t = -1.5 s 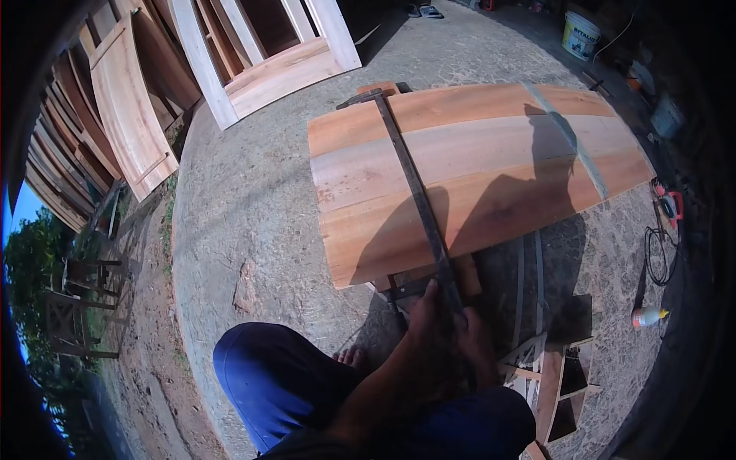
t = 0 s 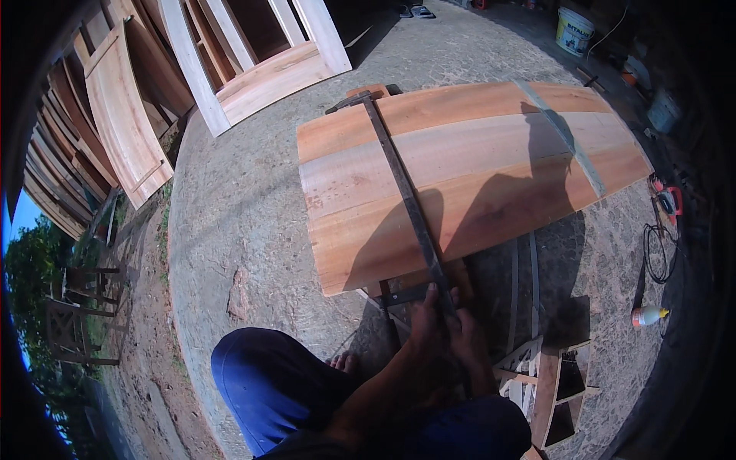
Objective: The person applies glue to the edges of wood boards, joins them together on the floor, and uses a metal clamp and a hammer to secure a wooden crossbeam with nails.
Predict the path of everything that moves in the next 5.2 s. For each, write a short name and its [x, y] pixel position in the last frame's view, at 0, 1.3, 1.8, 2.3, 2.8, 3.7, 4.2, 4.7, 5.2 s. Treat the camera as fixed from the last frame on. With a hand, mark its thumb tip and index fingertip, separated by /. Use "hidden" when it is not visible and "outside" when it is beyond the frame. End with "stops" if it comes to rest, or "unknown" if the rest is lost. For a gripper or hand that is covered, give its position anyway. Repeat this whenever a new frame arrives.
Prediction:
long metal bar clamp: [414, 214] [411, 210] [415, 211] [413, 209] [415, 214] [415, 219] [409, 218] [409, 214] [430, 208]
panel of joined wood boards: [477, 168] [477, 168] [477, 168] [477, 168] [477, 168] [477, 168] [477, 168] [477, 168] [459, 173]
left hand: [432, 286]/[446, 288] [432, 278]/[452, 287] [433, 276]/[452, 288] [432, 278]/[453, 291] [434, 277]/[451, 291] [376, 286]/[379, 284] [371, 285]/[376, 281] [332, 122]/[335, 135] [307, 162]/[316, 171]
right hand: [451, 318]/[453, 314] [459, 329]/[462, 317] [411, 356]/[417, 345] [404, 349]/[409, 338] [397, 348]/[403, 336] [380, 346]/[389, 333] [374, 342]/[377, 330] [386, 355]/[392, 338] [406, 370]/[416, 357]

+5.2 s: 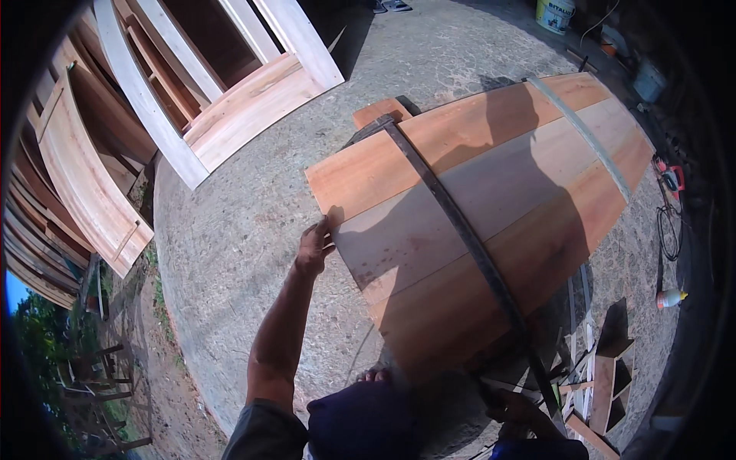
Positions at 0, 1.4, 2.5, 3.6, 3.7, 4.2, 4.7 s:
long metal bar clamp: [474, 244] [521, 278] [481, 268] [497, 282] [496, 282] [481, 271] [515, 281]
panel of joined wood boards: [500, 201] [520, 185] [509, 199] [503, 206] [503, 208] [499, 204] [512, 192]
left hand: [324, 216]/[332, 221] [327, 144]/[322, 140] [330, 221]/[335, 216] [328, 221]/[333, 216] [325, 221]/[331, 215] [328, 224]/[334, 218] [331, 224]/[340, 219]
right hand: [488, 414]/[491, 396] [475, 399]/[485, 388] [475, 394]/[487, 387] [471, 396]/[485, 389] stops

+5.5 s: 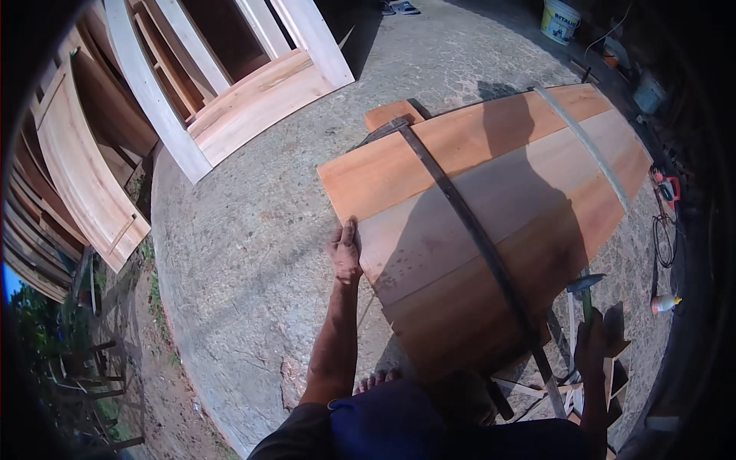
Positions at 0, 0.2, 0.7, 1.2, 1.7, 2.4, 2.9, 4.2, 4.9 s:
long metal bar clamp: [485, 247] [485, 247] [485, 247] [485, 247] [485, 247] [485, 247] [485, 247] [532, 298] [516, 282]
green-handled hammer: [587, 301] [453, 247] [382, 223] [390, 210] [459, 264] [436, 275] [586, 272] [570, 334] [570, 334]
left hand: [349, 223]/[350, 217] [349, 224]/[352, 216] [348, 224]/[351, 218] [346, 223]/[348, 217] [379, 297]/[388, 312] [381, 295]/[388, 312] [381, 295]/[387, 310] [372, 291]/[373, 312] [373, 296]/[372, 318]
right hand: [584, 325]/[590, 309] [478, 272]/[469, 237] [415, 258]/[399, 225] [423, 246]/[405, 215] [487, 296]/[473, 265] [472, 308]/[450, 282] [579, 285]/[583, 272] [486, 395]/[496, 383] [477, 394]/[487, 386]

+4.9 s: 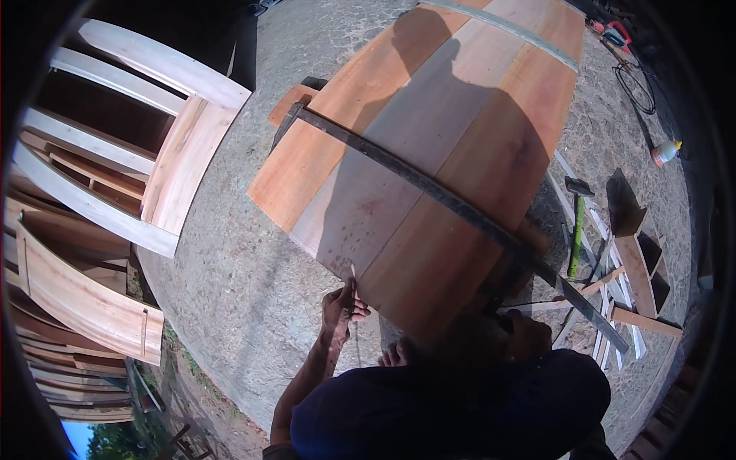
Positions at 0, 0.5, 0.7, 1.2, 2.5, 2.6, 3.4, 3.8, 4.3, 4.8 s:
long metal bar clamp: [460, 208] [451, 194] [458, 192] [457, 196] [472, 219] [472, 221] [457, 219] [459, 224] [495, 214] [495, 214]
panel of joined wood boards: [437, 132] [437, 132] [437, 132] [437, 132] [437, 132] [437, 132] [437, 132] [437, 132] [437, 132] [455, 123]
left hand: [350, 277]/[361, 298] [356, 276]/[368, 296] [360, 276]/[372, 297] [356, 277]/[367, 299] [518, 331]/[529, 312] [519, 334]/[530, 316] [513, 352]/[530, 333] [512, 346]/[531, 328] [358, 291]/[327, 279] [345, 287]/[361, 270]
right hand: [503, 331]/[511, 318] [501, 327]/[516, 315] [509, 350]/[513, 342] [505, 341]/[516, 326] [515, 341]/[520, 329] [516, 340]/[522, 327] [482, 318]/[490, 304] [482, 319]/[488, 306] [529, 318]/[528, 309] [535, 271]/[547, 250]

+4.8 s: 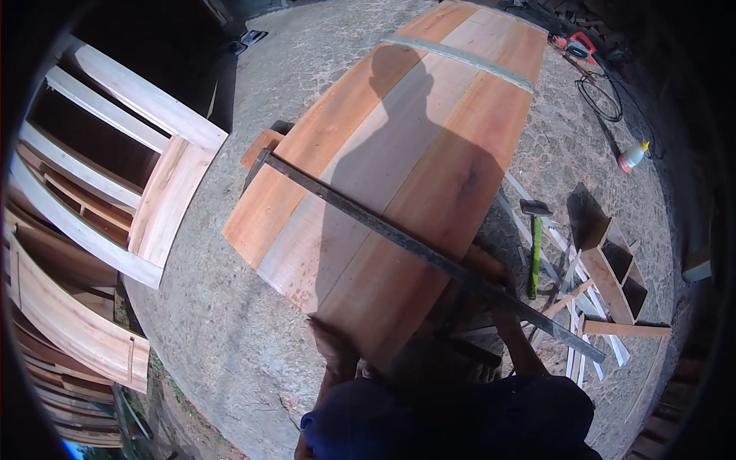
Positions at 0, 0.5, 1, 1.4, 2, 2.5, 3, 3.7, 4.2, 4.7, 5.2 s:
panel of joined wood boards: [403, 161] [395, 165] [412, 145] [428, 119] stops
wooden support block: [485, 264] [483, 264] [480, 278] [494, 287] stops
bunch of small nails: hidden hidden hidden hidden hidden hidden [613, 243] [597, 258] [610, 246] stops
left hand: [307, 321]/[323, 306] [310, 328]/[334, 311] [329, 305]/[344, 293] [297, 304]/[303, 297] [269, 229]/[278, 211] [452, 259]/[478, 243] [539, 256]/[548, 251] [481, 243]/[487, 242] [483, 233]/[488, 232] [474, 225]/[477, 223] [471, 225]/[476, 223]
right hand: [490, 293]/[501, 272] [495, 291]/[504, 269] [504, 281]/[497, 272] [533, 320]/[532, 305] [624, 287]/[623, 282] [608, 253]/[605, 253] [624, 238]/[620, 241] [603, 251]/[599, 250] [616, 249]/[610, 248] [599, 256]/[599, 249] [596, 258]/[597, 253]

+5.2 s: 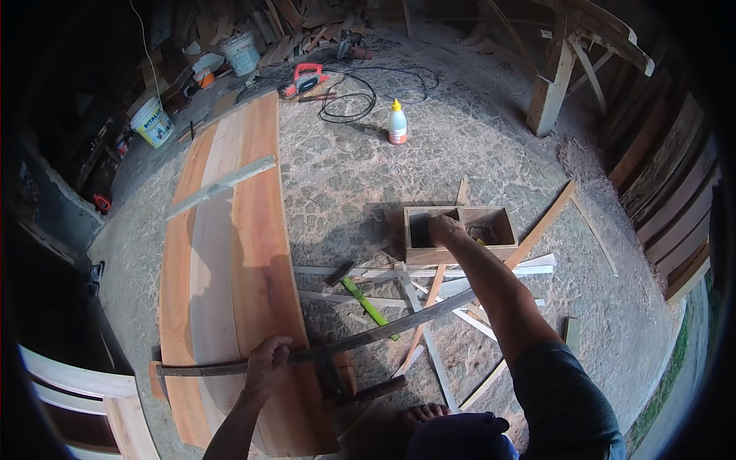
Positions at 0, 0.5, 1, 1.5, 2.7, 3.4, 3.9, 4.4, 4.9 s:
bunch of small nails: [437, 224] [438, 225] [440, 228] [444, 222] [440, 221] [439, 232] [438, 240] [440, 222] [435, 227]
left hand: [287, 347]/[291, 341] [288, 346]/[292, 341] [298, 342]/[302, 337] [304, 339]/[309, 335] [313, 311]/[303, 291] [311, 316]/[312, 304] stops
right hand: [440, 237]/[439, 230] [442, 219]/[445, 220] [438, 219]/[440, 224] [440, 226]/[437, 212] [443, 222]/[439, 220] [441, 236]/[437, 232] [440, 237]/[436, 236] [447, 221]/[437, 221] [442, 222]/[435, 218]

